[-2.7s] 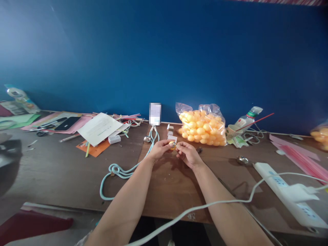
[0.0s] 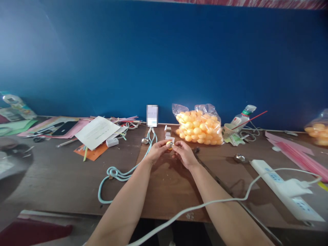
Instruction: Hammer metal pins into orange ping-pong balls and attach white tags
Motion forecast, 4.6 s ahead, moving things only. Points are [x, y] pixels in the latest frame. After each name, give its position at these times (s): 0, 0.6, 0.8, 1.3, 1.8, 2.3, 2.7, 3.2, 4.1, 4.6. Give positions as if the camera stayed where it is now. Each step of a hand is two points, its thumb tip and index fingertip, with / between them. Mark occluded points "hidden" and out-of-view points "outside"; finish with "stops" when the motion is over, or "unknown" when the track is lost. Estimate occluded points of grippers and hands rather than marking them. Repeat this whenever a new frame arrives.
orange ping-pong ball with metal cap: [169, 146] [170, 144] [170, 144] [169, 144] [155, 137] [157, 137] [161, 138] [163, 140] stops
claw hammer with wooden handle: [217, 179] [217, 179] [217, 179] [217, 179] [217, 179] [217, 179] [217, 179] [217, 179] [194, 174] [188, 174]
left hand: [170, 145]/[173, 140] [169, 143]/[171, 139] [168, 143]/[171, 138] [171, 145]/[172, 140] [152, 134]/[153, 133] [155, 136]/[156, 135] [159, 138]/[159, 132] [161, 139]/[162, 134] [166, 141]/[166, 135] [166, 141]/[166, 135]
right hand: [173, 145]/[175, 146] [176, 142]/[175, 144] [176, 141]/[175, 144] [172, 144]/[175, 145] [170, 146]/[168, 145] [161, 155]/[161, 156] [164, 151]/[164, 152] [169, 149]/[168, 146] [192, 164]/[186, 165] [181, 164]/[180, 166]

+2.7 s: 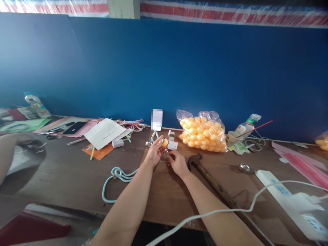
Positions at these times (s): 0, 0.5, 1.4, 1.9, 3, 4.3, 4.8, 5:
claw hammer with wooden handle: [216, 186] [216, 186] [197, 179] [191, 179] [199, 179] [216, 186] stops
left hand: [162, 141]/[163, 137] [165, 143]/[166, 138] [169, 145]/[170, 140] [170, 145]/[170, 139] [169, 144]/[168, 139] [167, 143]/[167, 138] stops
right hand: [168, 155]/[167, 156] [172, 154]/[171, 151] [194, 169]/[189, 170] [184, 169]/[182, 170] [192, 171]/[194, 177] unknown

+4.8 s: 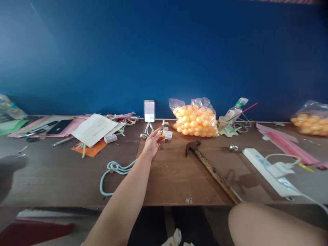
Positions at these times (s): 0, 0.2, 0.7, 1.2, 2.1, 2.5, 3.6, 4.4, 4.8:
orange ping-pong ball with metal cap: [161, 134] [163, 132] [155, 130] [161, 132] [167, 135] [169, 137] [170, 139] [165, 134] [159, 132]
left hand: [162, 132]/[161, 128] [161, 131]/[160, 127] [154, 128]/[153, 125] [160, 131]/[160, 126] [167, 136]/[167, 130] [169, 138]/[170, 132] [171, 140]/[172, 133] [165, 134]/[165, 129] [157, 130]/[158, 127]

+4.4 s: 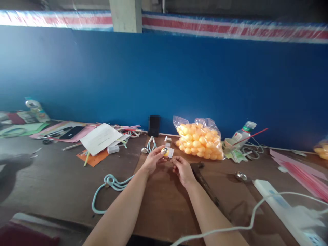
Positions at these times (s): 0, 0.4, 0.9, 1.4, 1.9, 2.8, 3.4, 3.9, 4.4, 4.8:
orange ping-pong ball with metal cap: [164, 152] [159, 148] [155, 139] hidden hidden hidden hidden hidden [159, 153] [158, 157]
left hand: [164, 152]/[165, 146] [157, 147]/[158, 143] [157, 133]/[156, 134] [160, 129]/[149, 128] [160, 126]/[150, 126] [163, 132]/[152, 125] [165, 130]/[156, 124] [165, 131]/[162, 132] [159, 145]/[158, 147] [159, 154]/[159, 152]
right hand: [172, 159]/[172, 159] [168, 162]/[168, 163] [166, 167]/[165, 168] [165, 166]/[163, 168] [165, 165]/[163, 167] [165, 166]/[163, 167] [165, 165]/[163, 166] [165, 164]/[163, 165] [170, 158]/[169, 158] [171, 158]/[170, 158]

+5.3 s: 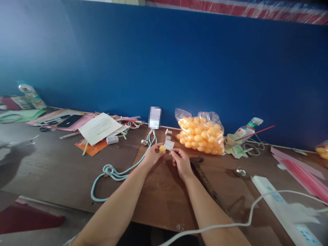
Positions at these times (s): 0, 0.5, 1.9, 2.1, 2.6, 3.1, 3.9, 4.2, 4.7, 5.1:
left hand: [167, 152]/[164, 145] [169, 156]/[167, 148] [168, 157]/[169, 149] [168, 157]/[170, 149] [168, 157]/[169, 149] [167, 156]/[168, 149] [166, 156]/[168, 149] [166, 157]/[168, 150] [166, 156]/[168, 150] [166, 157]/[168, 152]

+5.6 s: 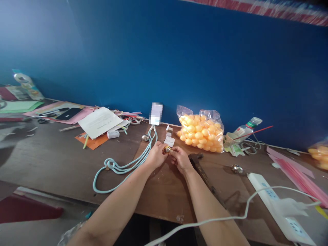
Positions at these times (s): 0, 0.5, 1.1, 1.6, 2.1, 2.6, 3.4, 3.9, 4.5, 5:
orange ping-pong ball with metal cap: [168, 149] [168, 148] [168, 149] [168, 148] [154, 139] [154, 140] [158, 140] [164, 144] [167, 146] [168, 147]
left hand: [167, 153]/[169, 149] [170, 152]/[170, 146] [171, 153]/[171, 148] [171, 152]/[170, 147] [158, 141]/[157, 137] [157, 141]/[156, 140] [161, 142]/[159, 137] [166, 147]/[164, 139] [168, 150]/[167, 141] [171, 151]/[169, 142]
right hand: [169, 150]/[172, 150] [175, 145]/[173, 150] [170, 147]/[169, 149] [172, 147]/[169, 148] [175, 146]/[174, 146] [166, 150]/[164, 146] [165, 146]/[167, 148] [174, 146]/[174, 146] stops

